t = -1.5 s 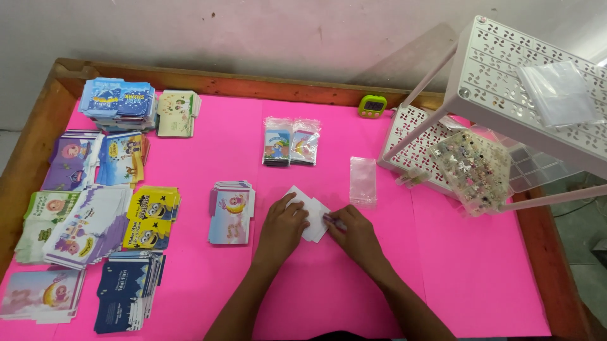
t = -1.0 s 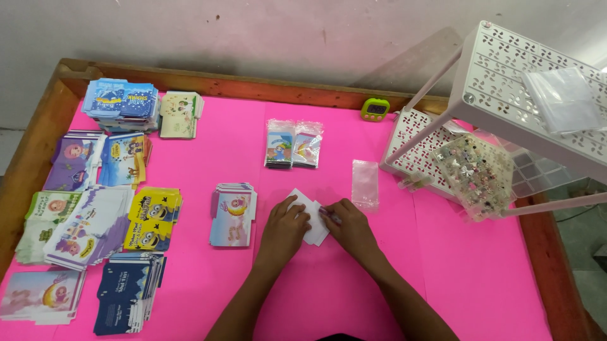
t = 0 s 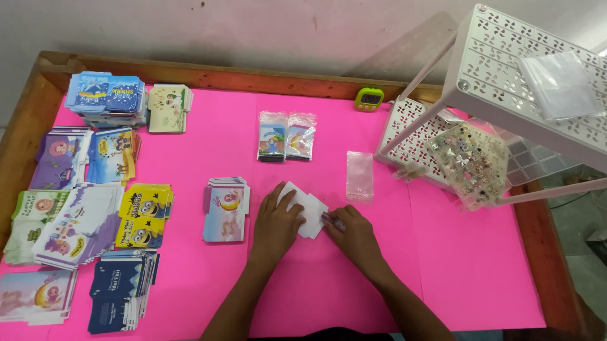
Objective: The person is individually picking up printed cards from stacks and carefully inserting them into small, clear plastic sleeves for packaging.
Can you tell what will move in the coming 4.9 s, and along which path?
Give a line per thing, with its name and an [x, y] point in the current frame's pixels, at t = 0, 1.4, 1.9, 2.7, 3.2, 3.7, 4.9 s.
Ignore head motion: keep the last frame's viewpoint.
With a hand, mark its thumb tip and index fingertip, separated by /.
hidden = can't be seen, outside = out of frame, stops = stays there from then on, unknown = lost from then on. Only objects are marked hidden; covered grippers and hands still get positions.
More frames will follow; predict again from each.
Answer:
small purple glue stick: [333, 221] [333, 222] [332, 234] [325, 206] [333, 220] [333, 225] [327, 211]
right hand: [325, 226]/[329, 218] [325, 225]/[328, 220] [322, 236]/[323, 229] [318, 208]/[320, 201] [326, 223]/[330, 218] [324, 229]/[329, 223] [321, 217]/[324, 210]

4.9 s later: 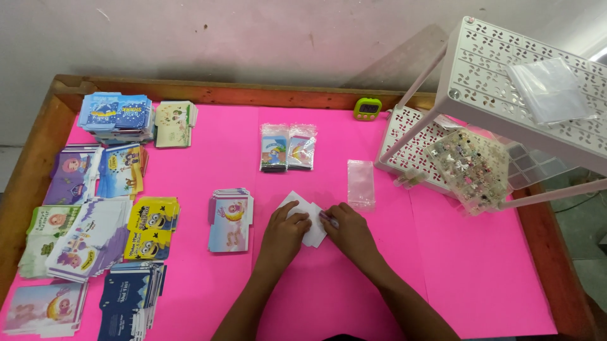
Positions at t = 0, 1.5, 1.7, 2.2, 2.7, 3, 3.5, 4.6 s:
pastel printed card envelope with white back: [304, 218] [314, 226] [315, 226] [315, 225] stops
small purple glue stick: [329, 219] [410, 201] [411, 198] [410, 190] stops
left hand: [306, 225]/[309, 224] [327, 260]/[319, 219] [329, 265]/[321, 220] [323, 249]/[321, 218] [320, 245]/[320, 219] [318, 245]/[320, 221] [317, 247]/[324, 233] [317, 248]/[324, 244]
right hand: [322, 224]/[326, 217] [404, 202]/[419, 194] [401, 202]/[422, 192] [406, 214]/[432, 214] [332, 235]/[336, 233] [331, 235]/[336, 232] [330, 234]/[336, 232] [333, 238]/[340, 231]

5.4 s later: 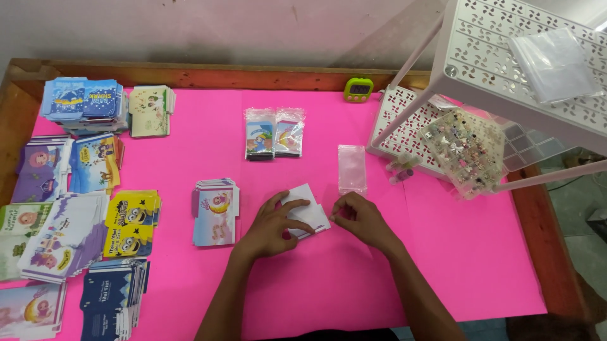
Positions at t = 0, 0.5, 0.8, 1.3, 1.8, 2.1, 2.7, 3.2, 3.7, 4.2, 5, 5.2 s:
pastel printed card envelope with white back: [303, 211] [301, 209] [300, 210] [303, 210] [304, 211] [303, 212] [302, 211] [303, 215] [303, 222] stops
left hand: [293, 241]/[311, 233] [295, 242]/[310, 220] [295, 243]/[309, 215] [294, 242]/[308, 217] [293, 242]/[307, 218] [293, 243]/[307, 218] [293, 241]/[309, 217] [302, 226]/[306, 206] [308, 222]/[301, 199] [307, 223]/[306, 207] [305, 217]/[312, 213] [304, 217]/[313, 214]
right hand: [334, 221]/[334, 213] [306, 241]/[313, 245] [306, 242]/[311, 246] [320, 235]/[323, 240] [332, 232]/[336, 236] [324, 232]/[330, 237] [314, 234]/[322, 242] [327, 222]/[335, 234] [322, 221]/[319, 202] [320, 227]/[319, 208] [327, 222]/[326, 210] [327, 223]/[326, 212]

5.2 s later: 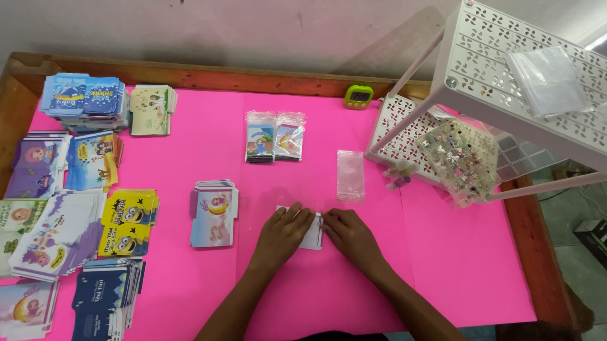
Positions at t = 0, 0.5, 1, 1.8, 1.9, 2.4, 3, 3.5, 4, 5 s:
left hand: [302, 219]/[311, 217] [303, 221]/[312, 216] [302, 220]/[311, 215] [299, 231]/[309, 212] [298, 232]/[310, 212] [304, 234]/[310, 212] [296, 230]/[303, 215] stops
right hand: [325, 226]/[324, 216] [329, 225]/[326, 216] [335, 225]/[325, 217] [340, 233]/[327, 218] [337, 227]/[330, 221] [325, 229]/[317, 214] [322, 214]/[317, 216] [314, 207]/[320, 215] [305, 210]/[315, 221] [328, 215]/[337, 225]

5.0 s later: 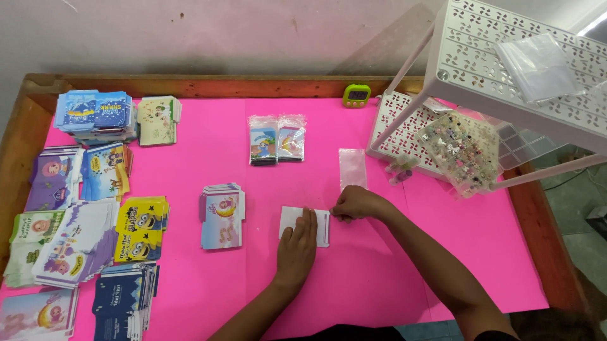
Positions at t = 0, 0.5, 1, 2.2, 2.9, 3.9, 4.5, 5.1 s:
pastel printed card envelope with white back: [304, 226] [304, 226] [303, 188] [330, 188] [326, 186] [319, 189] [305, 198] [312, 206]
left hand: [303, 232]/[310, 211] [302, 230]/[311, 212] [300, 213]/[299, 197] [309, 210]/[307, 201] [310, 211]/[311, 201] [301, 205]/[300, 199] [307, 205]/[304, 197] [305, 206]/[302, 202]
right hand: [334, 213]/[344, 222] [330, 209]/[334, 210] [323, 200]/[324, 192] [315, 210]/[315, 217] [331, 195]/[324, 219] [333, 201]/[331, 181] [313, 226]/[310, 194] [311, 211]/[313, 202]

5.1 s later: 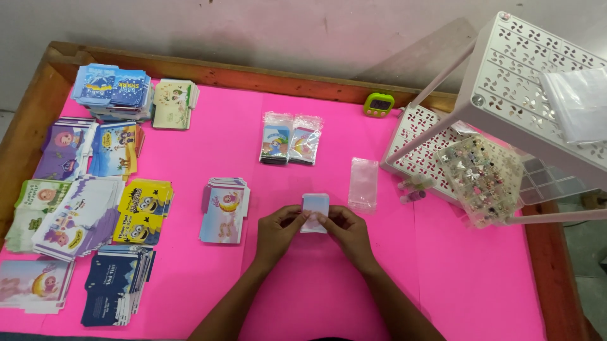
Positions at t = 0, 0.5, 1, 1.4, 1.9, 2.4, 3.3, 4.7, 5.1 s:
left hand: [308, 212]/[306, 208] [307, 211]/[303, 207] [305, 210]/[302, 205] [304, 210]/[302, 205] [305, 210]/[303, 205] [307, 214]/[305, 208] [310, 216]/[309, 210] [308, 217]/[310, 213] [314, 221]/[314, 217]
right hand: [314, 218]/[317, 210] [314, 225]/[318, 209] [314, 226]/[320, 210] [313, 227]/[318, 213] [315, 230]/[318, 215] [321, 221]/[325, 221] [324, 216]/[325, 215] [329, 211]/[327, 215] [328, 212]/[321, 210]

